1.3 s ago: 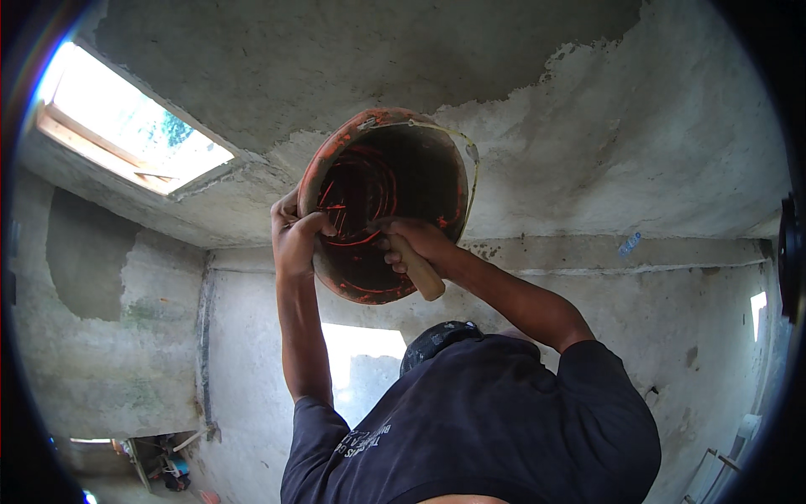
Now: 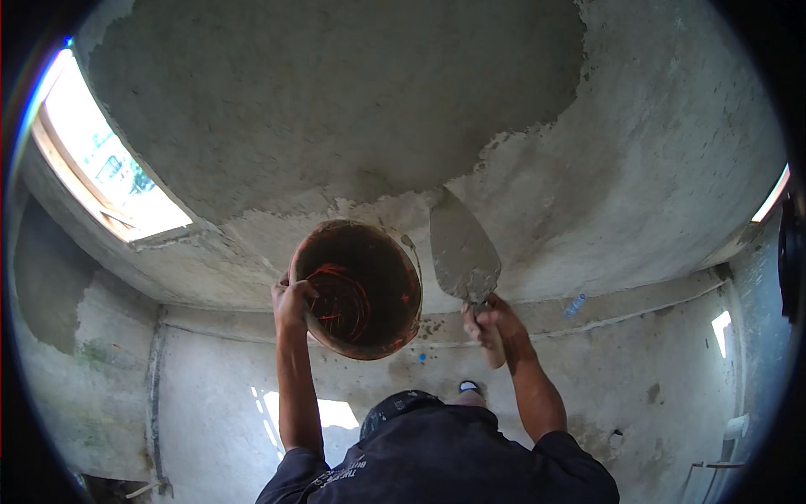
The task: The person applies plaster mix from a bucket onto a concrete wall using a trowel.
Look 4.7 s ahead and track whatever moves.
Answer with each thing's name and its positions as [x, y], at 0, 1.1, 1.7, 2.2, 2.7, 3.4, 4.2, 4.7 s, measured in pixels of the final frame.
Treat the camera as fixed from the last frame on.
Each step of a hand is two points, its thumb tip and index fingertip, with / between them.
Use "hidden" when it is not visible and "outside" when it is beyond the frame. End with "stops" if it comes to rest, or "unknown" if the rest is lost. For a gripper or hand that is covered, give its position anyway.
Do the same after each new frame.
cement-stained orange bucket: [356, 290] [419, 293] [413, 299] [415, 300] [410, 303] [412, 297] [403, 301] [397, 307]
wooden-handled trowel: [469, 271] [515, 177] [506, 186] [516, 175] [516, 165] [511, 174] [487, 199] [503, 169]
left hand: [309, 291]/[312, 263] [374, 312]/[368, 286] [369, 324]/[358, 296] [369, 323]/[360, 296] [369, 324]/[359, 297] [366, 318]/[359, 292] [360, 321]/[353, 295] [357, 334]/[347, 307]
right hand: [480, 316]/[467, 312] [526, 201]/[533, 200] [517, 207]/[524, 201] [527, 199]/[534, 196] [524, 192]/[532, 189] [518, 196]/[525, 192] [503, 217]/[510, 213] [506, 191]/[515, 187]

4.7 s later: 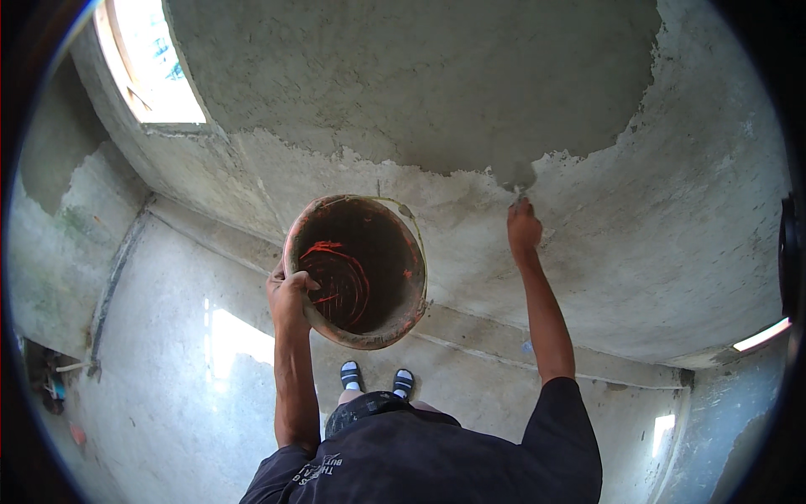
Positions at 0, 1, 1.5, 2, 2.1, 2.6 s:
cement-stained orange bucket: [356, 271] [386, 260] [398, 271] [373, 265] [365, 265] [347, 297]
wooden-handled trowel: [516, 184] [485, 230] [497, 227] [485, 233] [480, 237] [465, 273]
left hand: [309, 282]/[310, 253] [311, 294]/[309, 255] [322, 293]/[318, 262] [290, 275]/[302, 251] [286, 274]/[299, 247] [268, 301]/[288, 266]
right hand: [511, 205]/[521, 206] [474, 259]/[453, 251] [480, 271]/[468, 260] [458, 281]/[450, 267] [453, 284]/[447, 270] [433, 322]/[432, 299]

